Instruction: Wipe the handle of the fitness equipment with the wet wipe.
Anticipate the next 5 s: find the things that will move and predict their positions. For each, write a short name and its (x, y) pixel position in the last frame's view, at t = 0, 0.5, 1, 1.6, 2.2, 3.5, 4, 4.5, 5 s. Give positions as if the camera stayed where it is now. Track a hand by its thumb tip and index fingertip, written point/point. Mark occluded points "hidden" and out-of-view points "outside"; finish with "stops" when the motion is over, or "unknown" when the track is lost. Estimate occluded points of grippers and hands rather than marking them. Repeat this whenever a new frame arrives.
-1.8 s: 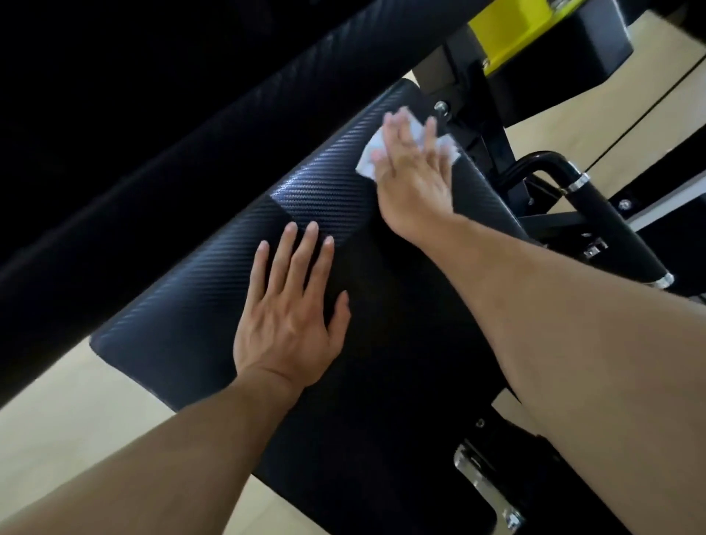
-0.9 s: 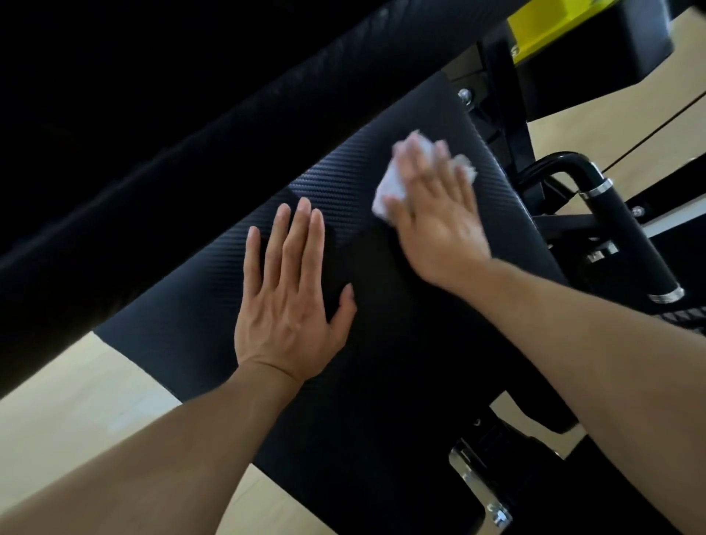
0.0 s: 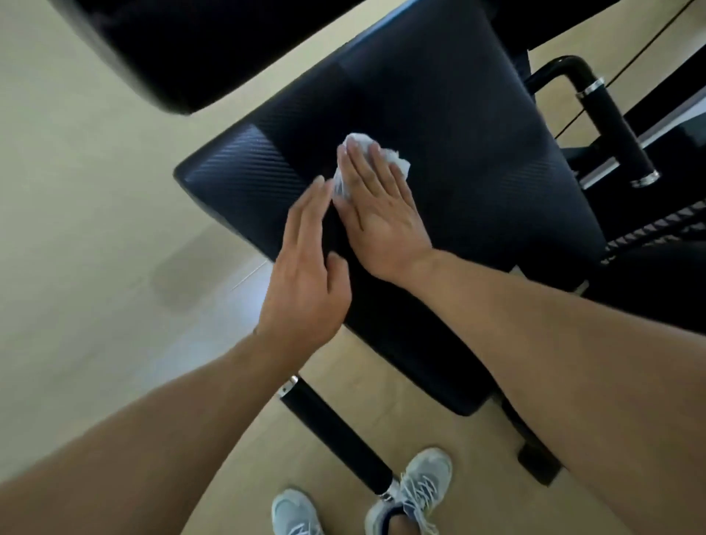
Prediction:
white wet wipe: (370, 163) (317, 440) (315, 492) (336, 473) (296, 437) (322, 473) (295, 400) (325, 439) (315, 425)
left hand: (332, 255)/(326, 184) (306, 464)/(289, 414) (258, 453)/(299, 477) (283, 462)/(297, 475) (261, 451)/(268, 459) (298, 460)/(303, 462) (271, 466)/(278, 455) (297, 421)/(289, 421) (288, 426)/(305, 441)
right hand: (344, 195)/(348, 148) (340, 422)/(325, 412) (318, 500)/(325, 472) (360, 438)/(350, 441) (284, 430)/(305, 398) (338, 456)/(341, 437) (279, 408)/(305, 353) (303, 445)/(329, 379) (349, 422)/(345, 412)

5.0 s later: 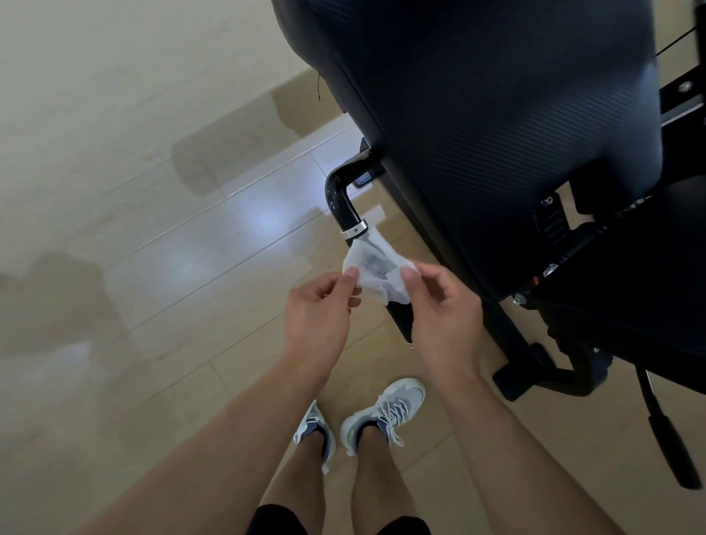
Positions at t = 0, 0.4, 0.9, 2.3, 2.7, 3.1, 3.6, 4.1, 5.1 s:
white wet wipe: (376, 268) (367, 263) (365, 248) (392, 303) (402, 311) (396, 298) (405, 316) (405, 320) (362, 271)
left hand: (351, 266)/(365, 280) (350, 277)/(362, 288) (328, 289)/(337, 293) (321, 298)/(330, 299) (322, 315)/(332, 314) (322, 317)/(331, 318) (343, 323)/(350, 323) (322, 318)/(331, 318) (323, 349)/(329, 350)
right hand: (409, 269)/(404, 263) (352, 271)/(380, 231) (349, 259)/(367, 251) (377, 298)/(400, 262) (385, 317)/(404, 283) (374, 301)/(391, 275) (379, 314)/(392, 307) (382, 318)/(399, 287) (338, 238)/(358, 261)

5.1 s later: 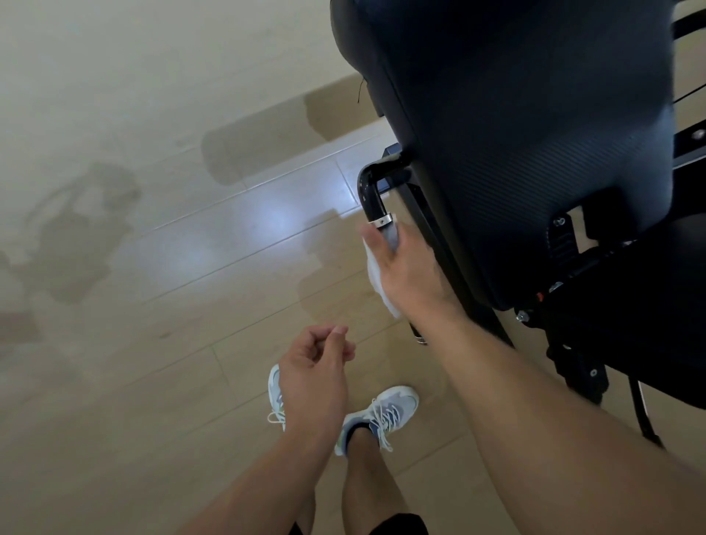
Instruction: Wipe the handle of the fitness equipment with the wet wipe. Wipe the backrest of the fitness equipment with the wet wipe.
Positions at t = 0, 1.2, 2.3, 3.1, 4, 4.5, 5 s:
white wet wipe: (381, 260) outside hidden hidden hidden hidden hidden
left hand: (336, 328)/(342, 330) (300, 444)/(354, 492) unknown
right hand: (363, 226)/(377, 252) outside/(392, 459) unknown

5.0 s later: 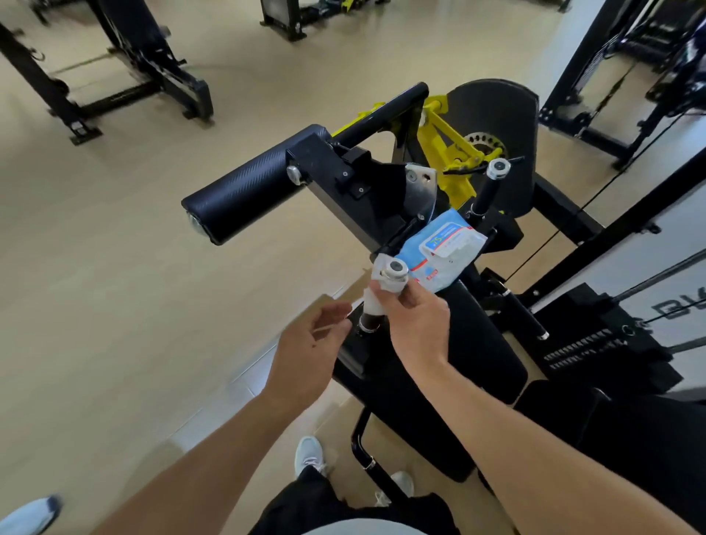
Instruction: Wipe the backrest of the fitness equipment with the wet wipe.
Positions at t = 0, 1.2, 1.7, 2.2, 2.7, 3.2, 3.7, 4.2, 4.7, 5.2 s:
white wet wipe: (381, 285) (374, 311) (375, 316) (370, 306) (373, 310) (365, 319) (380, 277) stops
left hand: (345, 321)/(353, 307) (351, 340)/(359, 337) (348, 331)/(356, 326) (341, 341)/(348, 338) (343, 341)/(348, 339) (341, 326)/(347, 322) (330, 321)/(334, 316) (322, 323)/(327, 318) (331, 319)/(336, 315) (370, 337)/(370, 296)
right hand: (372, 281)/(375, 281) (359, 302)/(366, 304) (356, 309)/(363, 312) (357, 305)/(366, 308) (358, 306)/(369, 306) (365, 325)/(390, 305) (379, 276)/(399, 257) (376, 274)/(390, 260) (371, 281)/(390, 269) (370, 279)/(387, 266)

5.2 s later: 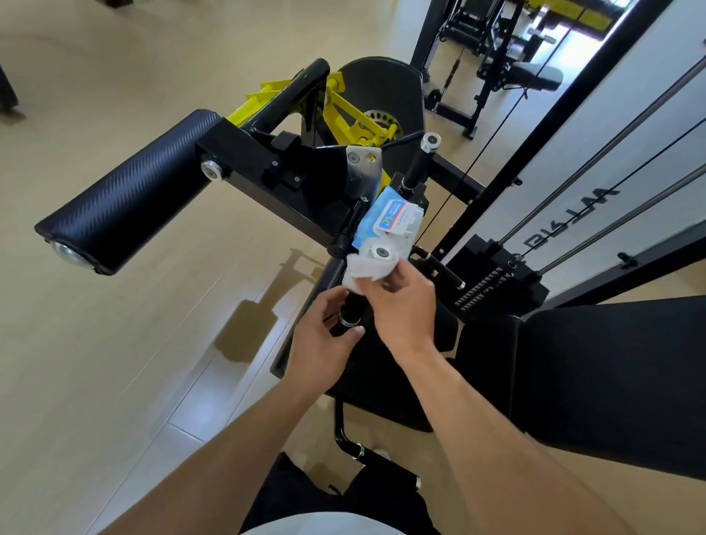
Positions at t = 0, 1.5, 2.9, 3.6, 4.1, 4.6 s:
white wet wipe: (367, 268) (366, 292) (410, 179) (432, 169) (419, 158) (421, 152)
left hand: (360, 331)/(351, 290) (389, 363)/(333, 331) (442, 209)/(436, 185) (426, 177)/(410, 149) (426, 182)/(415, 156) (436, 177)/(432, 131)
right hand: (354, 271)/(365, 254) (352, 304)/(355, 285) (401, 185)/(406, 177) (439, 182)/(419, 142) (412, 164)/(413, 145) (411, 160)/(411, 146)

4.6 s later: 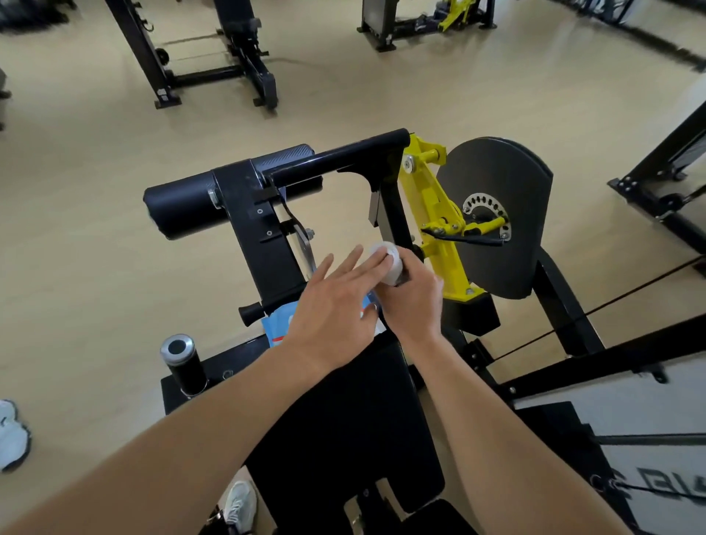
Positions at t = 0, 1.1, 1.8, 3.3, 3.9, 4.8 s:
white wet wipe: (389, 266) (387, 281) (384, 287) (387, 263) (387, 297) (390, 272)
left hand: (371, 303)/(388, 249) (355, 304)/(386, 252) stops
right hand: (369, 268)/(378, 253) (365, 276)/(368, 267) (394, 288)/(397, 255) (373, 269)/(391, 245) (386, 300)/(387, 280) (374, 276)/(385, 252)

